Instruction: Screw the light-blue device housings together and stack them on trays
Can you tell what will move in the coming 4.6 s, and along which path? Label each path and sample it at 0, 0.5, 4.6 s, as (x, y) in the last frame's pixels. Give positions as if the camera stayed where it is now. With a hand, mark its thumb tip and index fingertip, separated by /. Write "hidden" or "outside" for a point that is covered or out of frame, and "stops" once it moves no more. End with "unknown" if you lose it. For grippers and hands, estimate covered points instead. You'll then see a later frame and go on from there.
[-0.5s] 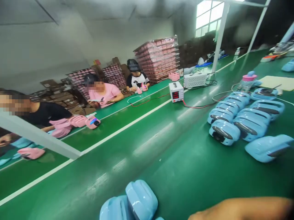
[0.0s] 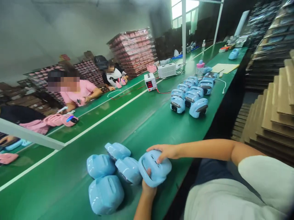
light-blue device housing: (155, 167) (157, 165) (157, 127)
light-blue device housing: (101, 166) (101, 166) (83, 164)
right hand: (157, 167)/(147, 153) (160, 165)/(150, 154) (142, 120)/(138, 126)

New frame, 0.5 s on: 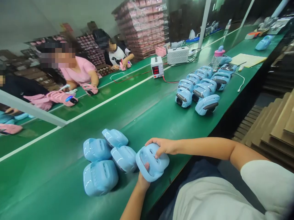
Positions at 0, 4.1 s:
light-blue device housing: (153, 162) (157, 125)
light-blue device housing: (97, 150) (79, 148)
right hand: (156, 162)/(147, 148) (138, 117)/(134, 123)

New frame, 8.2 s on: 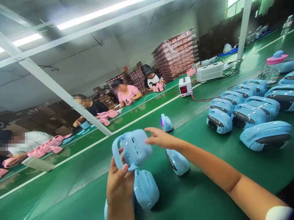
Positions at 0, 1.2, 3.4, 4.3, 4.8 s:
light-blue device housing: (132, 149) (128, 159) (168, 121) stops
light-blue device housing: (107, 209) (107, 209) (125, 191) (126, 168) (129, 174)
left hand: (123, 162)/(121, 149) (127, 159)/(111, 149) (126, 177)/(129, 178) (117, 157)/(120, 152) (134, 175)/(121, 148)
right hand: (146, 138)/(145, 128) (139, 154)/(141, 143) (168, 123)/(169, 124) (137, 169)/(143, 156) (140, 171)/(148, 160)

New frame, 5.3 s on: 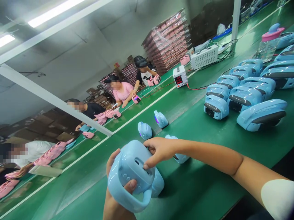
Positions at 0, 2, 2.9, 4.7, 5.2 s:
light-blue device housing: (157, 183) (157, 183) (157, 183) (130, 168) (131, 173)
light-blue device housing: (131, 175) (128, 154) (161, 114) (148, 126) (148, 126)
left hand: (138, 178)/(119, 153) (125, 150)/(123, 145) unknown
right hand: (143, 173)/(149, 155) (145, 140)/(150, 138) (160, 115)/(165, 117) (142, 166)/(145, 153) (143, 168)/(143, 153)

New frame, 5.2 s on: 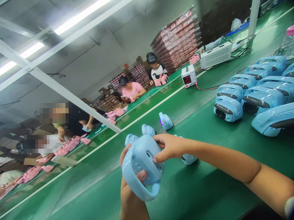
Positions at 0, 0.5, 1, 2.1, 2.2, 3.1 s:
light-blue device housing: (143, 167) (139, 161) (139, 158) (137, 150) (138, 148) (172, 114)
left hand: (147, 167)/(129, 147) (145, 162)/(120, 148) (144, 160)/(120, 148) (138, 150)/(121, 144) (137, 149)/(122, 142) (192, 153)/(177, 140)
right hand: (151, 164)/(151, 151) (148, 152)/(147, 150) (148, 149)/(152, 150) (146, 172)/(156, 167) (146, 170)/(157, 164) (173, 115)/(174, 114)

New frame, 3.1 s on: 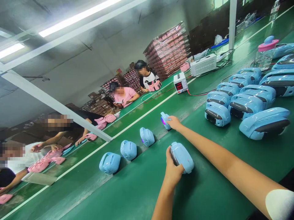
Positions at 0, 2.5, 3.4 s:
light-blue device housing: (182, 157) (127, 162) (138, 150)
light-blue device housing: (166, 120) (156, 130) (156, 130)
left hand: (187, 162)/(171, 147) (129, 161)/(113, 153) unknown
right hand: (167, 122)/(167, 120) (152, 142)/(152, 141) (140, 166)/(151, 157)

